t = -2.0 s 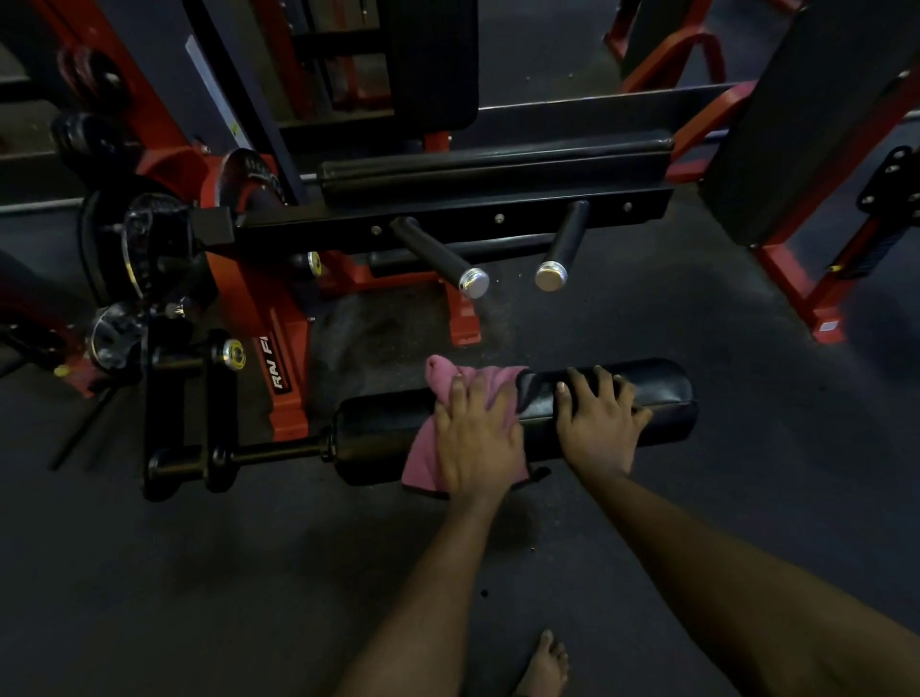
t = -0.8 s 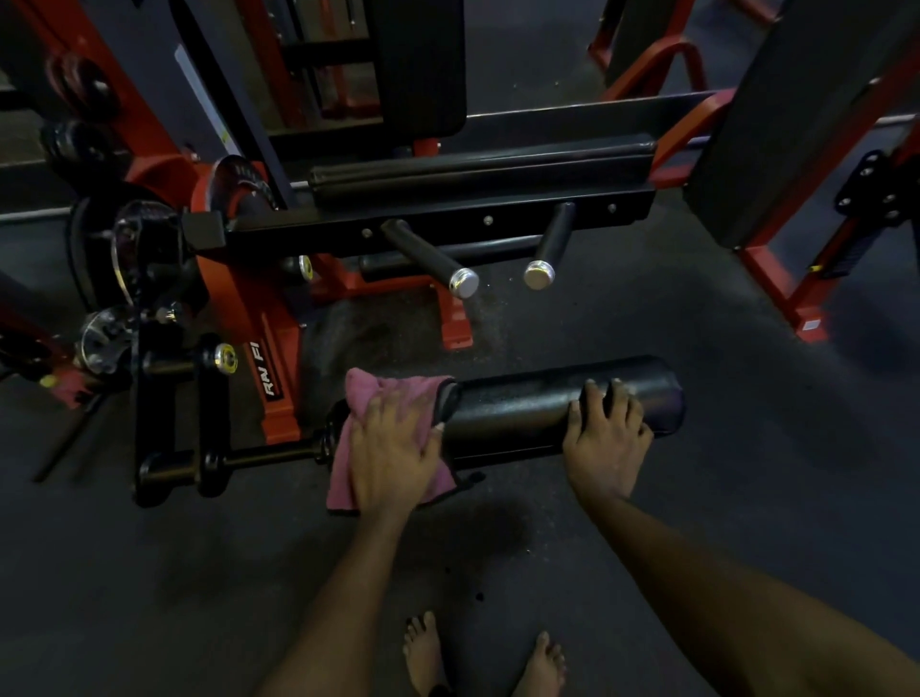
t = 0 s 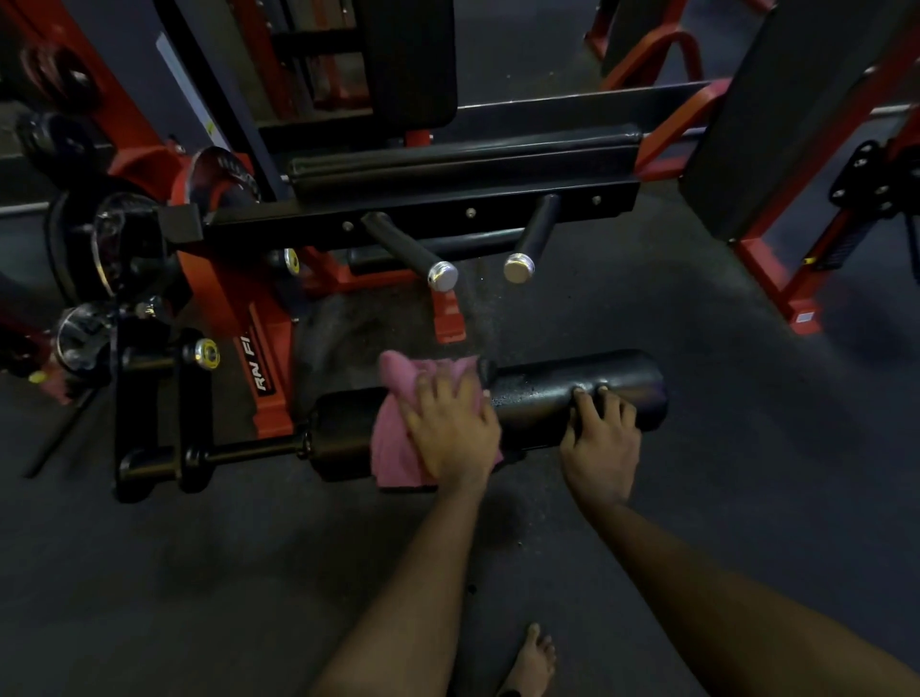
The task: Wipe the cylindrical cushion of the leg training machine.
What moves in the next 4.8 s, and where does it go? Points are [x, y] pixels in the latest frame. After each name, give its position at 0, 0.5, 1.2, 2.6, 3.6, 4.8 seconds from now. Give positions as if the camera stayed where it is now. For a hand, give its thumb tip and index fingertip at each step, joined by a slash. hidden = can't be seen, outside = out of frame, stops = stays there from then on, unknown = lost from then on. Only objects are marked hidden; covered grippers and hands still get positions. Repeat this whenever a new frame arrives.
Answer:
pink cleaning cloth: [431, 420] [472, 414] [504, 412] [592, 401] [617, 390] [358, 434]
black cylindrical roller cushion: [492, 414] [488, 416] [487, 411] [487, 413] [483, 414] [456, 415]
left hand: [484, 398]/[462, 371] [523, 390]/[503, 372] [375, 418]/[375, 391] [385, 450]/[378, 414] [321, 422]/[318, 399] [275, 395]/[287, 380]
right hand: [572, 422]/[581, 395] [583, 425]/[582, 394] [469, 389]/[478, 369] [553, 385]/[551, 361] [588, 376]/[592, 356] [391, 368]/[402, 346]

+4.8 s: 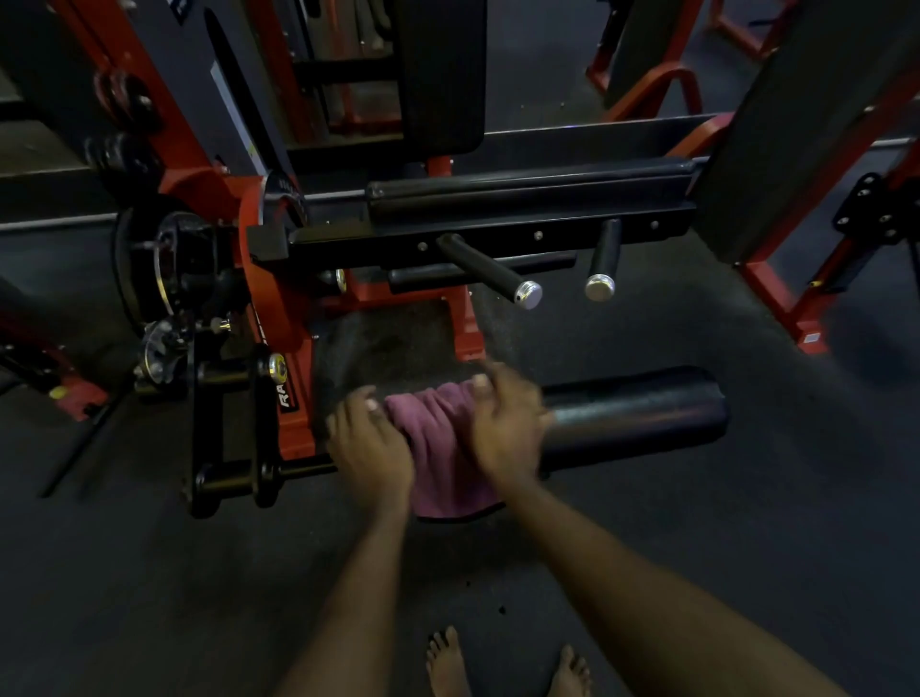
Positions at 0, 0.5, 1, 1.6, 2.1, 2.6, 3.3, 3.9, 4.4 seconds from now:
pink cleaning cloth: [446, 447] [415, 437] [502, 431] [406, 449] [434, 435] [447, 437] [534, 429] [558, 423] [696, 398]
left hand: [367, 408]/[372, 394] [440, 425]/[413, 400] [540, 428]/[527, 387] [435, 425]/[409, 398] [464, 411]/[445, 383] [473, 421]/[451, 395] [576, 399]/[551, 383] [454, 433]/[449, 407] [456, 433]/[450, 404]
right hand: [478, 382]/[483, 361] [598, 405]/[603, 385] [612, 426]/[611, 386] [621, 452]/[620, 415] [619, 428]/[627, 399] [633, 445]/[636, 420] [660, 438]/[642, 419] [518, 409]/[525, 379] [663, 394]/[666, 367]

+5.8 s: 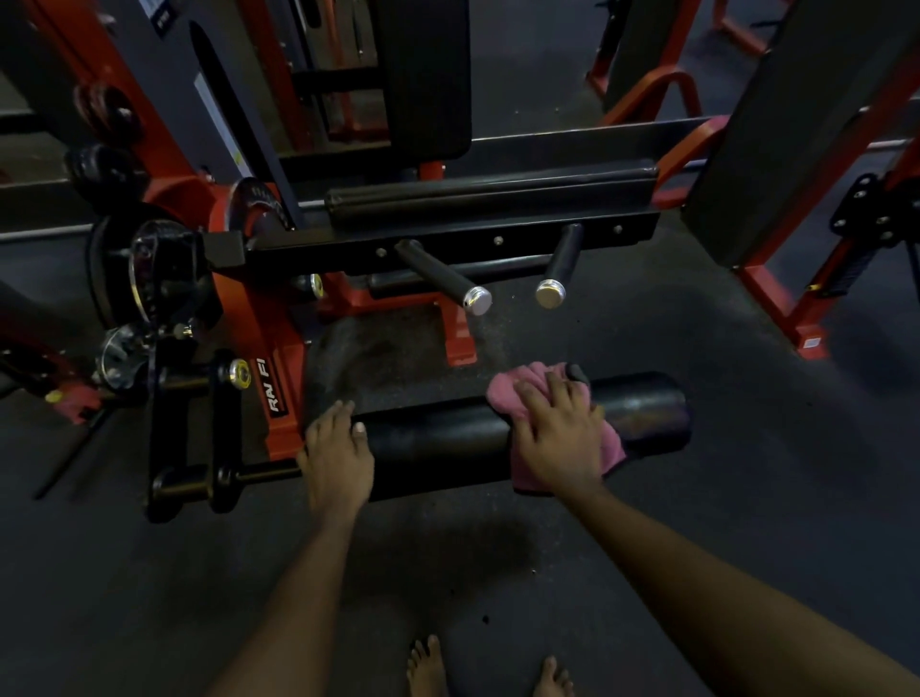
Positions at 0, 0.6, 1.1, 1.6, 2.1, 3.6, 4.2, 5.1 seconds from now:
pink cleaning cloth: [556, 427] [555, 426] [548, 424] [513, 429] [534, 427] [400, 451] [396, 449] [414, 444]
left hand: [355, 428]/[349, 408] [355, 427]/[355, 413] [354, 427]/[354, 414] [349, 427]/[356, 407] [342, 437]/[351, 410] [440, 417]/[386, 390] [386, 390]/[370, 380] [443, 403]/[419, 397]
right hand: [520, 418]/[522, 389] [517, 407]/[526, 384] [511, 409]/[526, 387] [476, 415]/[488, 391] [503, 409]/[514, 383] [544, 407]/[561, 388] [550, 433]/[569, 406] [589, 436]/[577, 408]

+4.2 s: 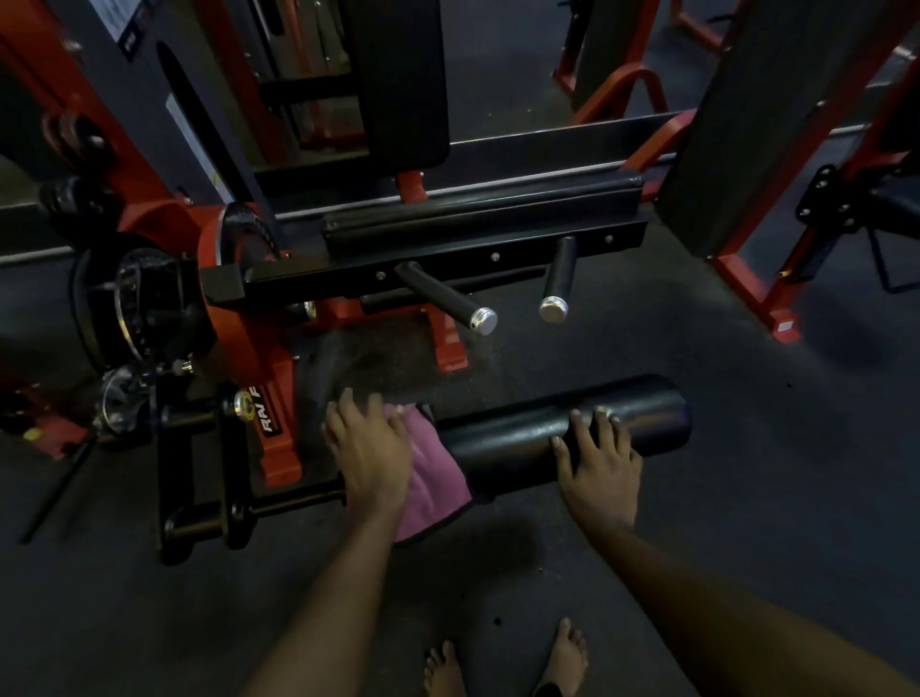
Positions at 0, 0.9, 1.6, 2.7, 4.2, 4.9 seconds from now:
pink cleaning cloth: [411, 471] [429, 465] [528, 443] [650, 413] [607, 426] [514, 448]
left hand: [397, 414]/[380, 404] [455, 422]/[429, 417] [567, 408]/[541, 396] [497, 421]/[489, 415] [374, 451]/[371, 435] [355, 456]/[356, 438]
right hand: [560, 443]/[576, 415] [598, 443]/[584, 417] [669, 430]/[652, 405] [618, 394]/[616, 378] [576, 405]/[575, 380] [483, 429]/[491, 400]

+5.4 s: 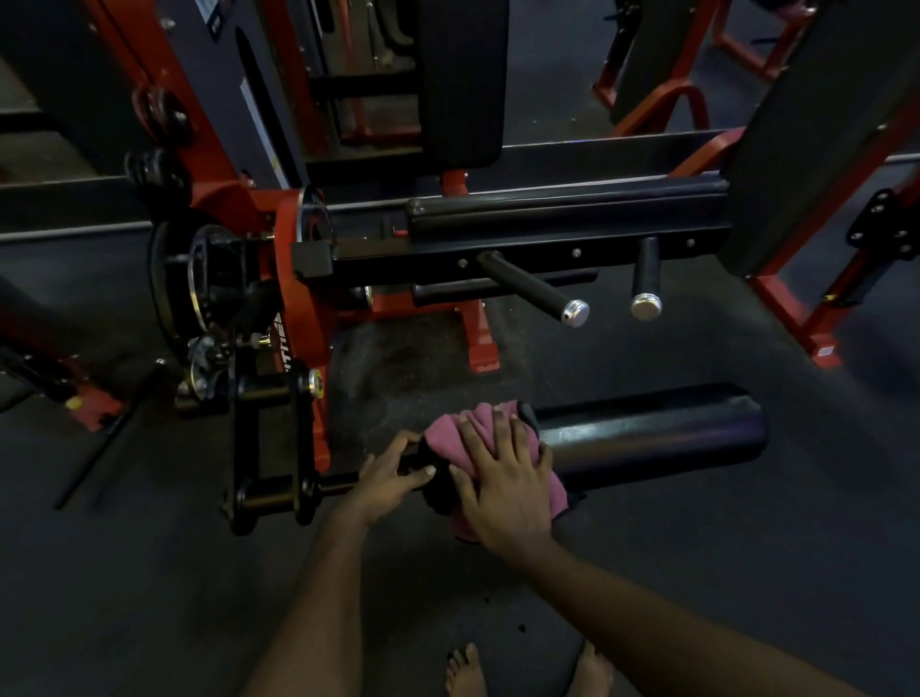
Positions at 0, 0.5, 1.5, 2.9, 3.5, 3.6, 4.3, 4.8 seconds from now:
pink cleaning cloth: [497, 466] [498, 464] [537, 455] [596, 441] [641, 435] [673, 430] [807, 365] [895, 259]
left hand: [436, 466]/[427, 447] [435, 452]/[427, 425] [437, 438]/[435, 419] [443, 471]/[424, 417] [447, 488]/[427, 431] [446, 488]/[427, 433] [622, 296]/[632, 286] [733, 209]/[739, 203]
right hand: [457, 465]/[468, 414] [460, 457]/[468, 414] [503, 447]/[509, 409] [548, 412]/[558, 407] [615, 410]/[618, 399] [656, 405]/[656, 392] [833, 316]/[830, 301] [914, 205]/[913, 188]

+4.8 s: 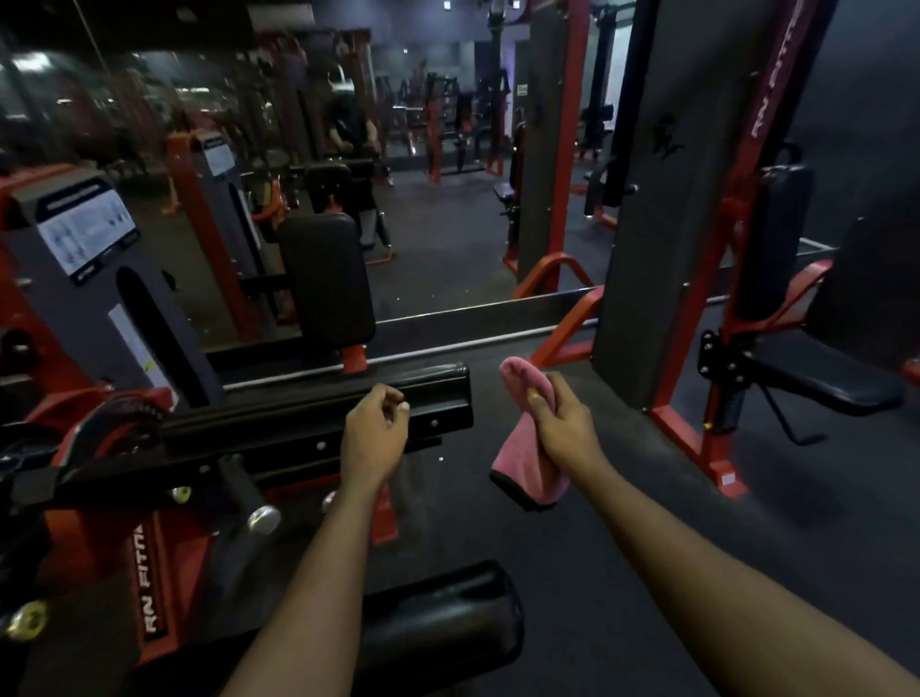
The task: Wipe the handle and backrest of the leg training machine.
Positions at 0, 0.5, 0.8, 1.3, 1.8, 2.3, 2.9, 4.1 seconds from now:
pink cleaning cloth: [530, 441] [498, 354] [470, 343] [449, 374] [403, 382] [367, 392] [334, 395] [236, 421]
left hand: [403, 407]/[404, 403] [386, 381]/[387, 382] [381, 410]/[363, 423] [386, 429]/[371, 436] [380, 438]/[369, 446] [380, 442]/[362, 442] [310, 461]/[283, 468] [247, 474]/[224, 497]
right hand: [532, 395]/[525, 382] [482, 323]/[476, 314] [449, 319]/[437, 318] [429, 383]/[396, 372] [392, 386]/[357, 385] [358, 393]/[320, 397] [322, 401]/[282, 399] [211, 423]/[170, 430]

